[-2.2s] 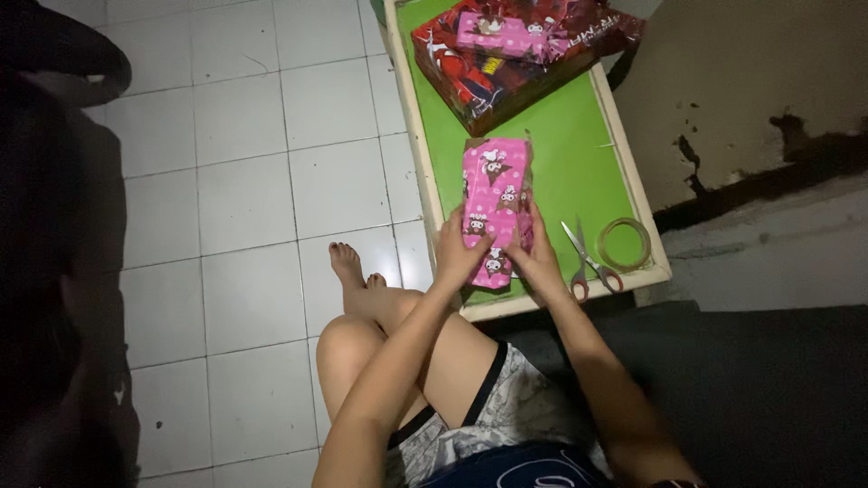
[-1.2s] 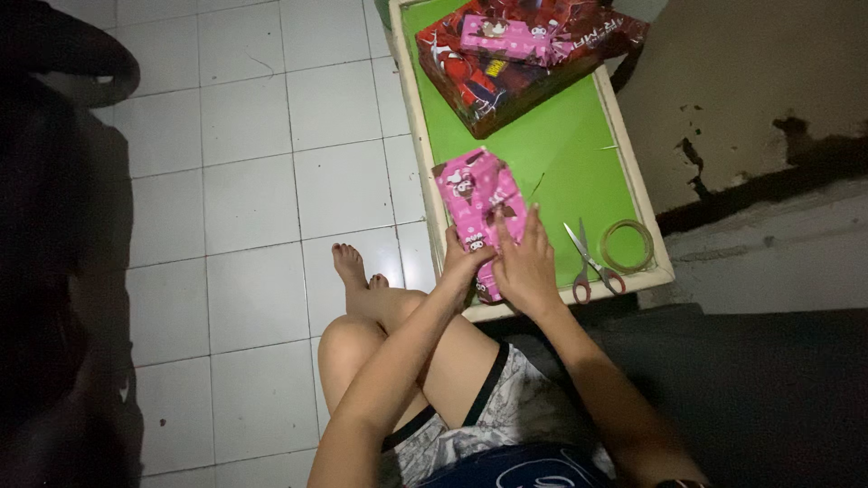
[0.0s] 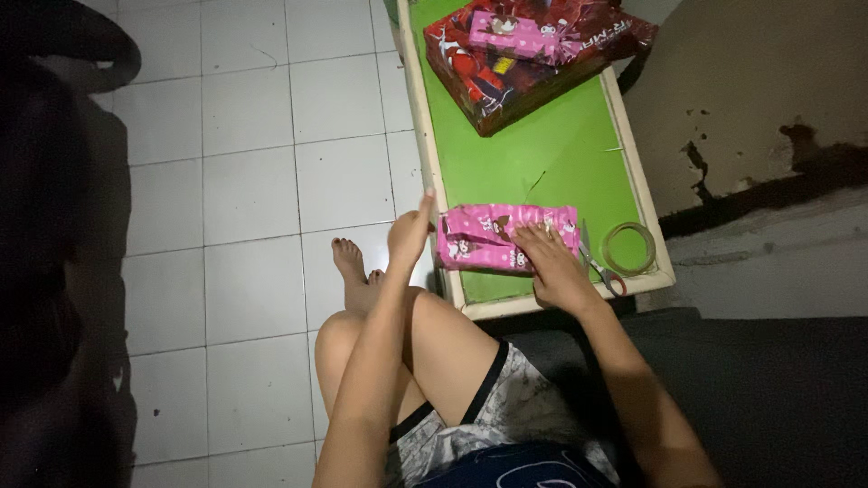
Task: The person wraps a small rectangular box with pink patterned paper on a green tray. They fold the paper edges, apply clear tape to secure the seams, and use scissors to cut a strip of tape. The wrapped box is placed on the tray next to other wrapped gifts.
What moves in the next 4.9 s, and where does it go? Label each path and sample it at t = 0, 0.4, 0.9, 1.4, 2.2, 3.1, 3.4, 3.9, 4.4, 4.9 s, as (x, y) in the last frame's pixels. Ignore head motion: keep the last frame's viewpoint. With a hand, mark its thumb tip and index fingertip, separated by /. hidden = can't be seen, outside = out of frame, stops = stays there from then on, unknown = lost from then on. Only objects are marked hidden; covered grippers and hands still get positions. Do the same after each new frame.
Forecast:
left hand: (430, 194)/(427, 228) (448, 200)/(454, 213) (441, 211)/(444, 214) (439, 203)/(436, 217) (502, 261)/(492, 215) (501, 268)/(509, 230) (502, 267)/(509, 229) (507, 268)/(506, 232) (511, 266)/(519, 233) (509, 253)/(510, 231)
right hand: (543, 272)/(514, 231) (536, 272)/(517, 232) (536, 271)/(514, 232) (531, 272)/(512, 235) (528, 273)/(511, 235) (552, 227)/(565, 228) (554, 228)/(560, 237) (556, 227)/(566, 229) (556, 226)/(572, 219) (557, 228)/(561, 224)

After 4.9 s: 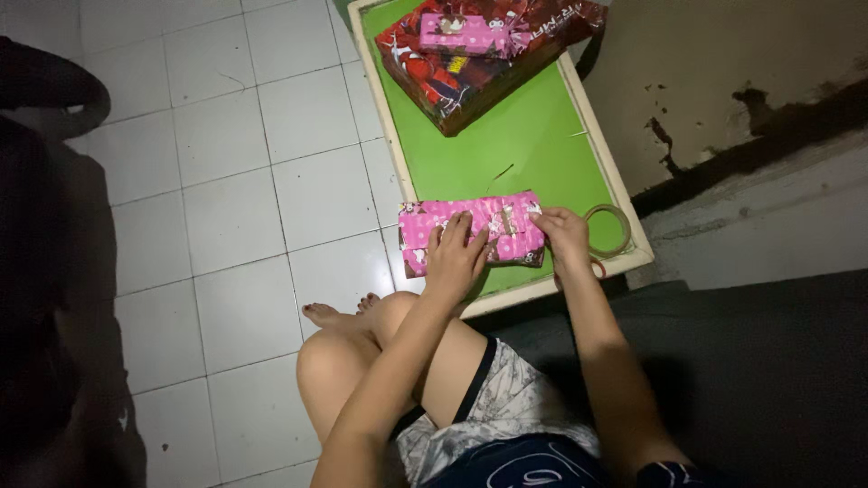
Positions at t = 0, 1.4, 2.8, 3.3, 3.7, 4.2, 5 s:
box in pink patterned wrapping paper: (472, 232) (475, 230) (471, 212) (465, 210) (468, 207) (469, 209) (464, 214)
left hand: (487, 251)/(484, 230) (410, 235)/(410, 237) (470, 271)/(484, 238) (480, 264)/(485, 237) (478, 275)/(486, 234) (472, 266)/(484, 240) (468, 253)/(478, 233)
right hand: (533, 217)/(538, 212) (536, 217)/(540, 212) (527, 226)/(555, 204) (506, 224)/(490, 191) (497, 238)/(490, 203) (492, 249)/(488, 229) (526, 232)/(543, 215)

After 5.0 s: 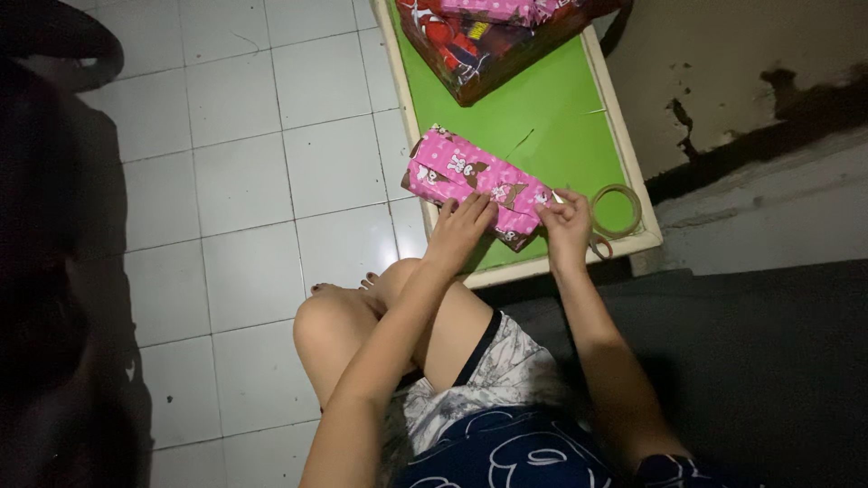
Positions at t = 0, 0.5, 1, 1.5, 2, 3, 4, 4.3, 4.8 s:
box in pink patterned wrapping paper: (477, 186) (476, 186) (477, 188) (477, 187) (477, 196) (480, 200) (483, 200) (472, 204) (472, 204)
roll of clear tape: (614, 211) (614, 211) (614, 211) (614, 211) (614, 211) (614, 211) (617, 212) (589, 189) (486, 301)
left hand: (479, 225)/(490, 205) (479, 227)/(491, 205) (481, 226)/(492, 206) (492, 233)/(493, 207) (419, 189)/(413, 199) (419, 202)/(414, 197) (419, 200)/(387, 182) (473, 232)/(458, 212) (520, 336)/(470, 251)
right hand: (539, 208)/(556, 192) (521, 215)/(522, 208) (528, 207)/(527, 199) (537, 195)/(539, 202) (535, 201)/(539, 201) (541, 199)/(555, 182) (593, 212)/(605, 213) (584, 213)/(586, 207) (531, 337)/(522, 320)

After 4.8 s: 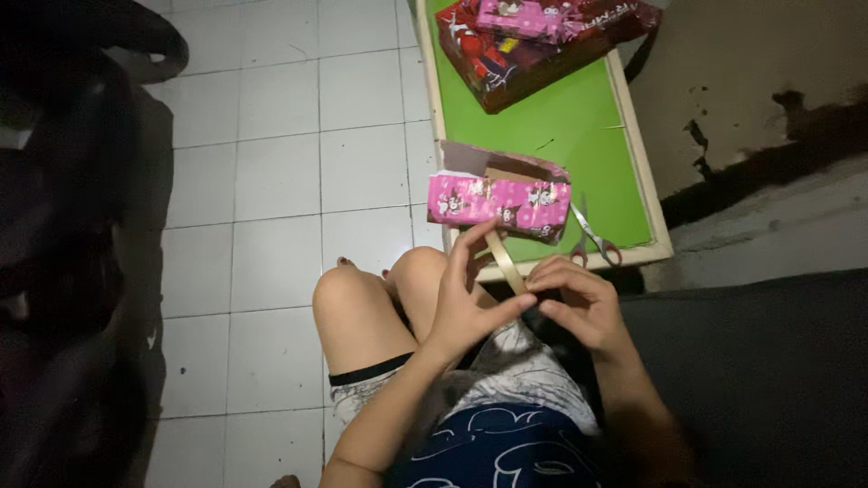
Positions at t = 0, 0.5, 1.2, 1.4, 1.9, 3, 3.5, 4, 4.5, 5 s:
roll of clear tape: (505, 262) (497, 297) (504, 300) (494, 309) (515, 321) (524, 308) (519, 316) (529, 309) (511, 314) (510, 318)
left hand: (532, 298)/(493, 219) (517, 331)/(478, 266) (525, 351)/(489, 278) (498, 323)/(491, 288) (504, 328)/(504, 323) (492, 321)/(502, 320) (508, 326)/(509, 316) (496, 327)/(506, 318) (508, 336)/(505, 316) (483, 334)/(499, 320)
right hand: (541, 306)/(534, 290) (520, 324)/(508, 312) (531, 309)/(520, 320) (526, 322)/(530, 332) (561, 315)/(551, 328) (574, 281)/(550, 308) (557, 299)/(554, 312) (577, 269)/(561, 297) (535, 324)/(533, 312) (562, 320)/(553, 318)

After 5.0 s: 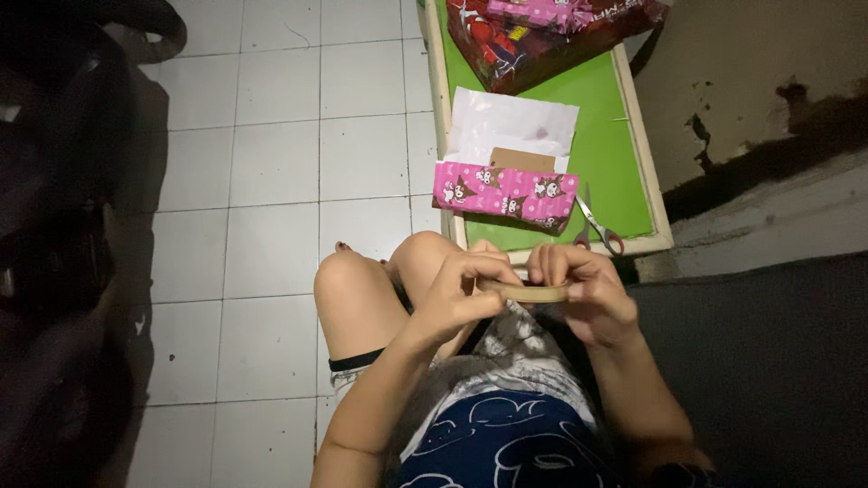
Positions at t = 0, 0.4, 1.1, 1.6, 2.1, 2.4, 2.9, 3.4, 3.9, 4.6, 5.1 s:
left hand: (498, 306)/(514, 294) (489, 291)/(505, 284) (505, 303)/(517, 285) (483, 291)/(503, 285) (523, 297)/(513, 285) (502, 296)/(513, 281) (509, 291)/(511, 275) (501, 293)/(508, 283) (511, 300)/(516, 291) (511, 299)/(509, 288) (502, 278)/(512, 288)
right hand: (578, 292)/(568, 292) (578, 287)/(562, 288) (554, 290)/(544, 289) (589, 280)/(578, 286) (537, 289)/(539, 282) (570, 284)/(565, 288) (548, 287)/(543, 282) (574, 282)/(564, 287) (570, 281)/(560, 281) (552, 293)/(537, 288) (534, 291)/(530, 276)

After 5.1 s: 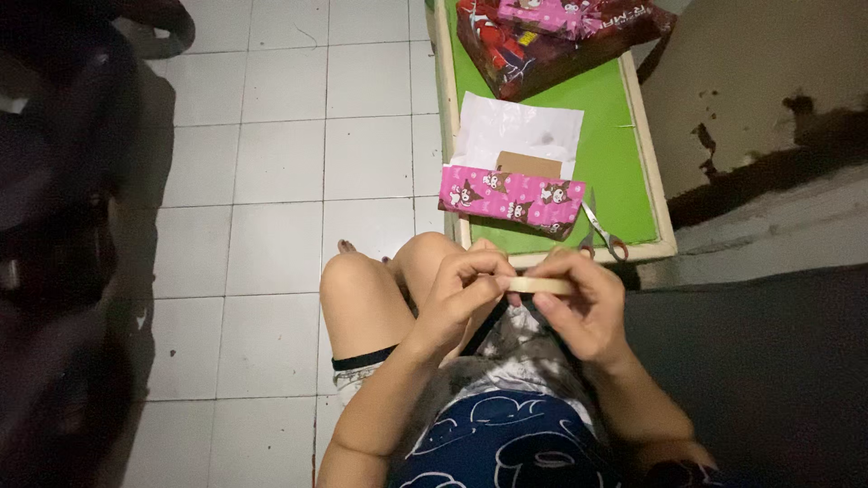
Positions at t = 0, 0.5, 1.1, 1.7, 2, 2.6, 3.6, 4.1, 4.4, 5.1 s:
roll of clear tape: (534, 285) (515, 254) (497, 258) (527, 266) (533, 308) (523, 312) (523, 304) (538, 285) (531, 294) (513, 285)
left hand: (506, 280)/(516, 290) (528, 306)/(527, 279) (533, 304)/(528, 285) (522, 310)/(520, 300) (512, 311)/(519, 321) (510, 313)/(516, 325) (499, 300)/(500, 311) (554, 348)/(542, 241) (548, 365)/(541, 236) (527, 303)/(514, 250)
right hand: (537, 295)/(533, 279) (540, 281)/(552, 266) (543, 284)/(549, 270) (533, 288)/(539, 274) (533, 328)/(541, 302) (513, 327)/(531, 315) (504, 315)/(534, 295) (575, 321)/(567, 267) (523, 312)/(540, 283) (532, 276)/(534, 263)

